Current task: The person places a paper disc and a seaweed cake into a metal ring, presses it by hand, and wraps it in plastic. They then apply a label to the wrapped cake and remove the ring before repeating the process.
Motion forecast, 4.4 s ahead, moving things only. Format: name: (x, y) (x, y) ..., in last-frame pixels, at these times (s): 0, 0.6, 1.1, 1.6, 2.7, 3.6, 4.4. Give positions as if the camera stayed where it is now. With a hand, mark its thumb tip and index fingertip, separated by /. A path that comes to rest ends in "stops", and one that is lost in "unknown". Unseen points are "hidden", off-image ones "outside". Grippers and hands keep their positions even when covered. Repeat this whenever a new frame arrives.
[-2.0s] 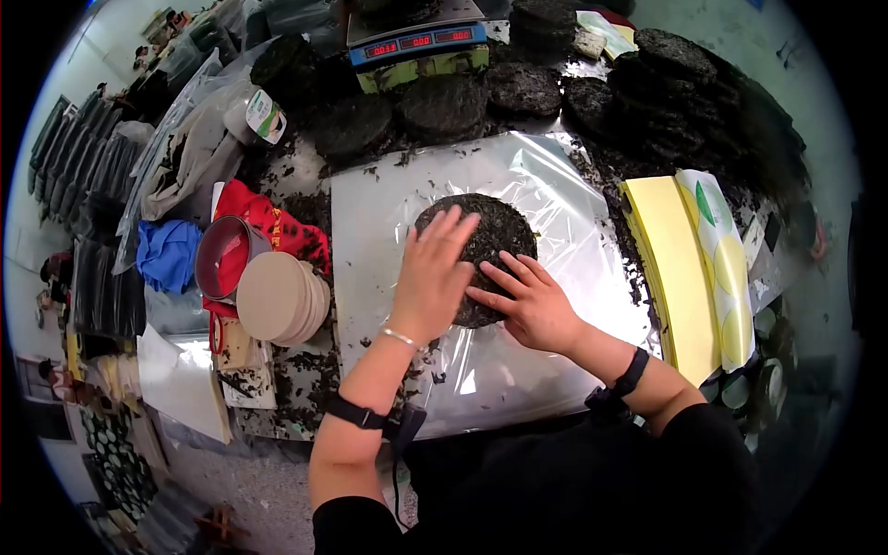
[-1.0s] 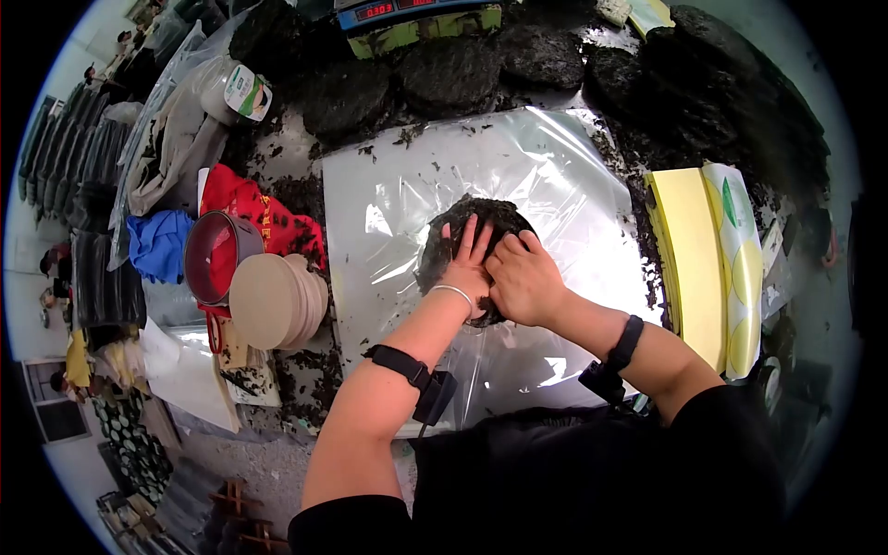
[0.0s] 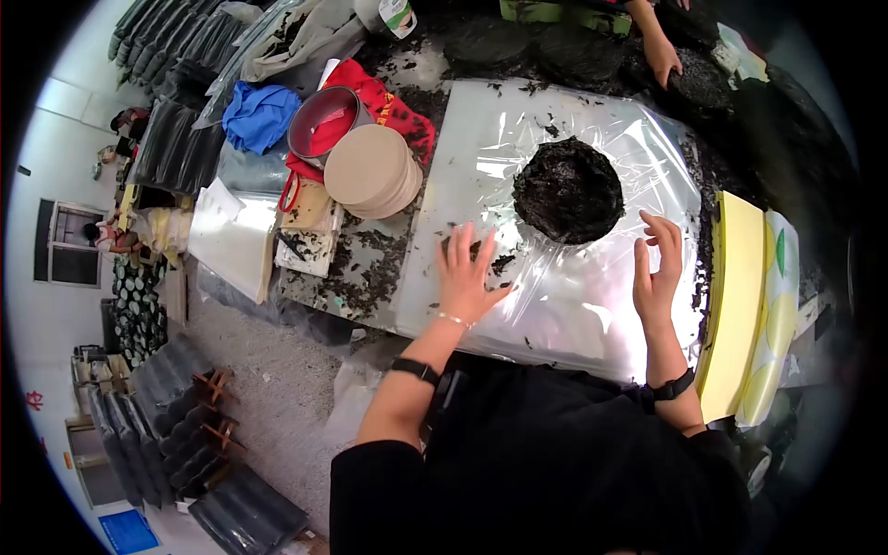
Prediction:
round dark seaweed cake: (568, 191) (568, 191) (570, 191) (582, 182) (594, 198) (590, 221) (597, 217)
clear plastic wrapping sheet: (555, 222) (555, 222) (570, 217) (566, 218) (582, 215) (566, 224) (573, 223)
yellow label backing sheet: (771, 316) (771, 316) (771, 316) (771, 316) (771, 316) (771, 316) (783, 302)
left hand: (508, 280)/(488, 235) (561, 210)/(560, 163) (595, 224)/(593, 182) (571, 358)/(573, 311) (574, 208)/(590, 192) (582, 235)/(599, 196) (591, 246)/(605, 193)
right hand: (640, 241)/(642, 215) (665, 255)/(686, 232) (630, 296)/(636, 299) (594, 220)/(660, 167) (590, 231)/(594, 218) (754, 228)/(763, 217) (788, 269)/(797, 271)

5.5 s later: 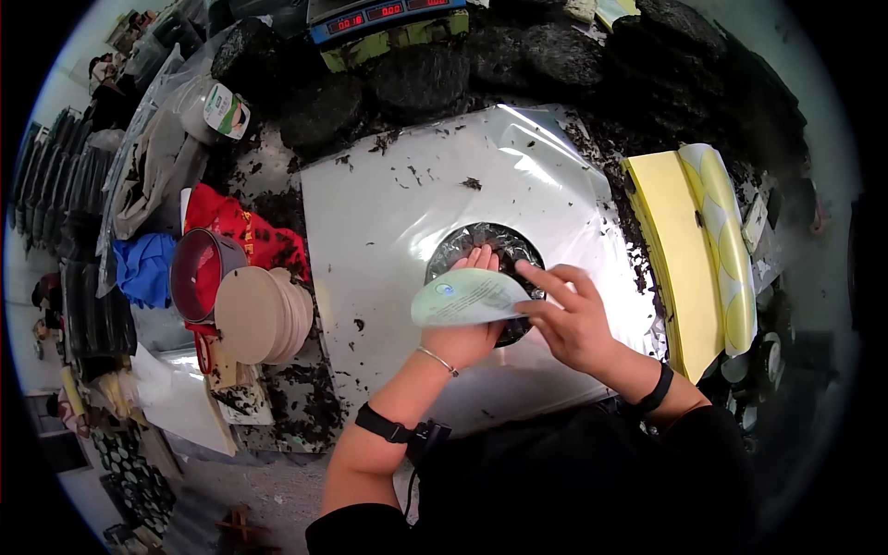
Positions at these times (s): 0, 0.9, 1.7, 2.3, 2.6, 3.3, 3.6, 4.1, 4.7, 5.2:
round dark seaweed cake: (484, 283) (482, 282) (451, 320) (504, 349) (609, 323) hidden hidden hidden hidden hidden
clear plastic wrapping sheet: (484, 271) (475, 282) (451, 320) (504, 349) (609, 323) hidden hidden hidden hidden hidden
round green and white label: (469, 298) (491, 276) (448, 324) (504, 347) (619, 326) hidden hidden hidden hidden hidden
metal ring mold: (484, 284) (484, 284) (484, 284) (586, 388) (619, 350) (648, 427) (639, 312) (474, 258) stops
clear plastic wrapping sheet: hidden hidden hidden hidden hidden (480, 284) (517, 279) (479, 275) (471, 272) (471, 272)
tan paper disc: (250, 315) (250, 315) (250, 315) (250, 315) (250, 315) (250, 315) (250, 315) (250, 315) (250, 311) (373, 244)
left hand: (503, 307)/(494, 256) (505, 306)/(507, 277) (388, 313)/(393, 293) (486, 346)/(434, 321) (577, 337)/(533, 269) (616, 351)/(600, 344) (465, 286)/(475, 301) (560, 353)/(566, 349) (283, 332)/(242, 326) (349, 338)/(337, 301)
right hand: (528, 321)/(526, 296) (519, 288)/(514, 235) (414, 345)/(395, 295) (536, 307)/(550, 264) (624, 322)/(600, 294) (695, 420)/(629, 422) (627, 382)/(629, 361) (536, 438)/(516, 426) (523, 113)/(521, 73) (478, 61)/(463, 42)

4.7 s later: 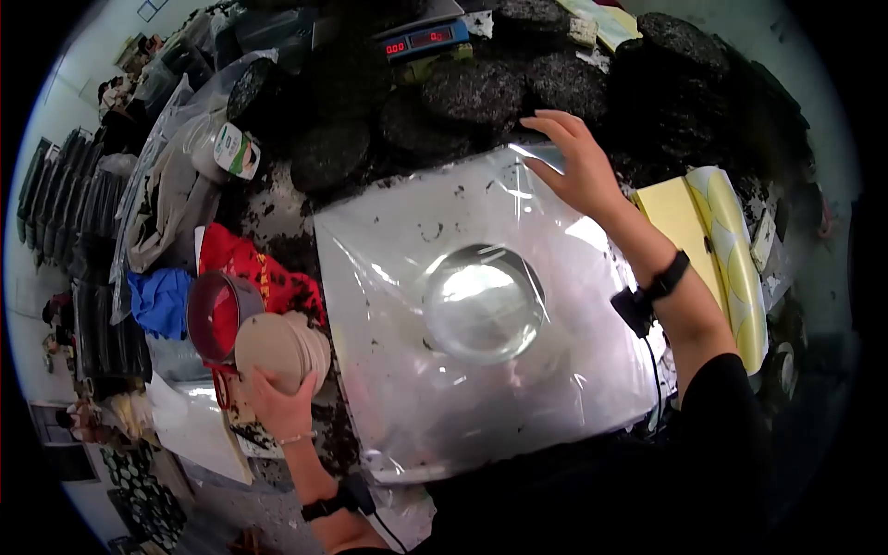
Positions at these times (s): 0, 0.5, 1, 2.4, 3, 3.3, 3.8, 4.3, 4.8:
tan paper disc: (269, 355) (389, 314) (486, 271) hidden hidden hidden hidden hidden hidden
round dark seaweed cake: (475, 90) (461, 93) (649, 163) (484, 319) (491, 299) (489, 306) (481, 285) hidden hidden
round dark seaweed cake: hidden hidden (472, 98) (472, 98) (472, 98) (472, 98) (458, 95) (500, 288) (493, 307)
left hand: (302, 376)/(261, 369) (370, 401)/(357, 367) (505, 279)/(450, 217) (467, 348)/(427, 312) (481, 326)/(460, 262) (477, 297)/(467, 268) (489, 287)/(468, 235) (317, 343)/(323, 285) (519, 312)/(525, 267)
right hand: (531, 162)/(528, 122) (484, 102)/(468, 82) (664, 266)/(669, 222) (525, 377)/(499, 348) (499, 337)/(483, 274) (478, 258)/(486, 218) (473, 120)/(459, 87) (544, 344)/(518, 336) (517, 376)/(498, 340)

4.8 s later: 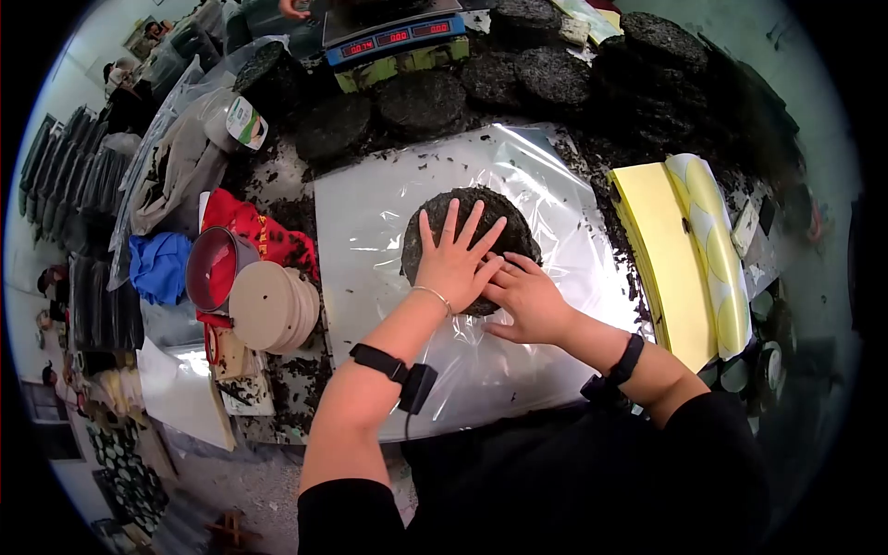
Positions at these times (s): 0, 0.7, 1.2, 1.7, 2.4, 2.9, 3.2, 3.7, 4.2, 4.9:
clear plastic wrapping sheet: (472, 280) (472, 280) (472, 280) (490, 297) (468, 221) (468, 252) (476, 272) (458, 271) (443, 253) (438, 257)
round dark seaweed cake: (469, 250) (466, 253) (469, 255) (487, 290) (469, 266) (464, 245) (466, 222) (487, 251) (488, 266) (490, 270)
yellow label backing sheet: (713, 251) (713, 251) (713, 251) (713, 251) (713, 251) (713, 251) (713, 251) (713, 251) (710, 253) (685, 269)
left hand: (495, 261)/(501, 220) (486, 280)/(482, 247) (491, 275)/(486, 240) (512, 416)/(520, 390) (480, 255)/(473, 257) (427, 262)/(408, 242) (460, 257)/(467, 247) (471, 278)/(482, 226) (476, 276)/(477, 237) (480, 275)/(482, 236)
right hand: (492, 323)/(474, 284) (484, 270)/(486, 265) (557, 303)/(575, 297) (507, 354)/(491, 331) (498, 263)/(505, 227) (478, 275)/(466, 250) (473, 281)/(474, 257) (474, 279)/(467, 249) (709, 332)/(711, 333) (736, 345)/(729, 345)

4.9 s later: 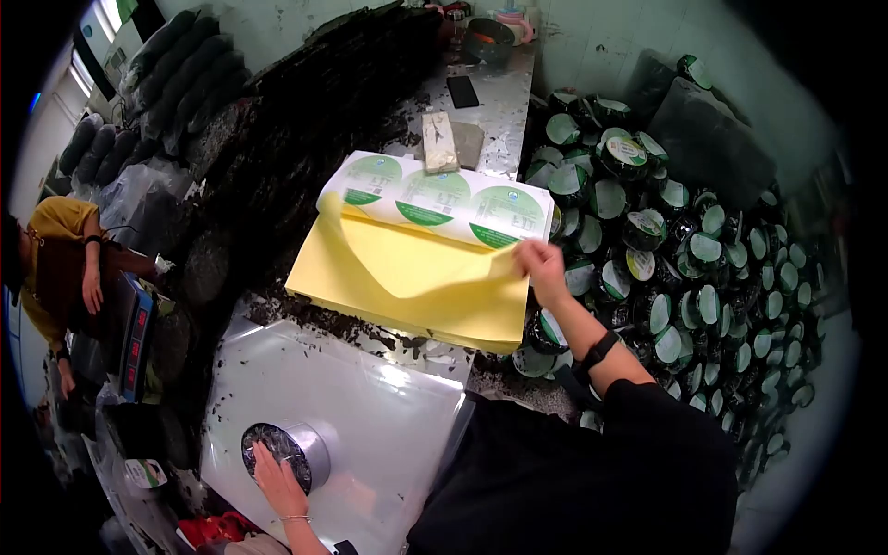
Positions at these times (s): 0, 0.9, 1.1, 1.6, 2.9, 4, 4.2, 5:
metal ring mold: (286, 459) (286, 459) (286, 459) (286, 459) (554, 436) (281, 466) stops
round dark seaweed cake: (277, 461) (256, 471) (242, 482) (223, 495) hidden hidden hidden hidden
round green and white label: (506, 216) (423, 186) (246, 466) (263, 478) hidden hidden hidden hidden
clear plastic wrapping sheet: hidden hidden hidden hidden (319, 485) (325, 439) stops
round dark seaweed cake: (205, 266) (205, 266) (205, 266) (205, 266) (205, 266) (205, 266) (205, 266) (182, 334)
left hand: (283, 464)/(259, 443) (286, 463)/(258, 449) (284, 466)/(268, 451) (285, 504)/(274, 491) (532, 521)/(475, 463) (357, 449)/(355, 445) (308, 535)/(291, 532) outside
right hand: (518, 249)/(513, 257) (451, 221)/(441, 209) (289, 473)/(255, 458) (268, 481)/(243, 468) (489, 459)/(470, 464) (408, 541)/(400, 544) (369, 476)/(336, 464) (184, 363)/(167, 357)

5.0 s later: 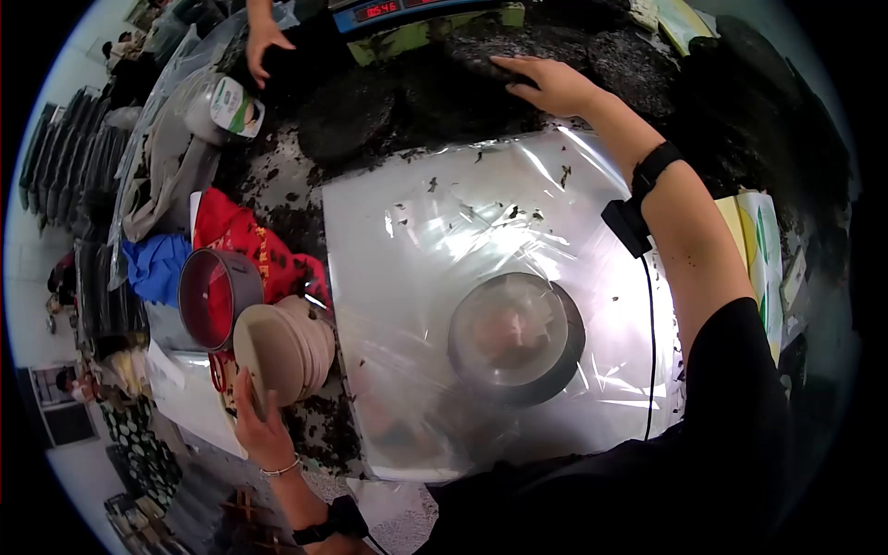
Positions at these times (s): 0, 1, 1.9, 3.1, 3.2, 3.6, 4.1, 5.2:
clear plastic wrapping sheet: (499, 312) (499, 312) (499, 312) (499, 312) (499, 312) (499, 312) (499, 312) (525, 350)
round dark seaweed cake: (506, 55) (523, 328) (517, 341) hidden hidden hidden hidden hidden
round dark seaweed cake: hidden (520, 64) (520, 64) (522, 354) (522, 352) (518, 340) (523, 358) (535, 518)
left hand: (266, 390)/(242, 369) (509, 383)/(487, 304) (508, 315)/(506, 273) (547, 358)/(565, 313) (547, 357)/(563, 308) (525, 351)/(532, 306) (531, 362)/(537, 306) (532, 540)/(537, 508)
right hand: (510, 88)/(492, 55) (532, 378)/(511, 312) (556, 146)/(558, 86) (540, 427)/(536, 397) (554, 383)/(558, 365) (532, 363)/(539, 335) (526, 366)/(531, 344) (590, 434)/(586, 418)

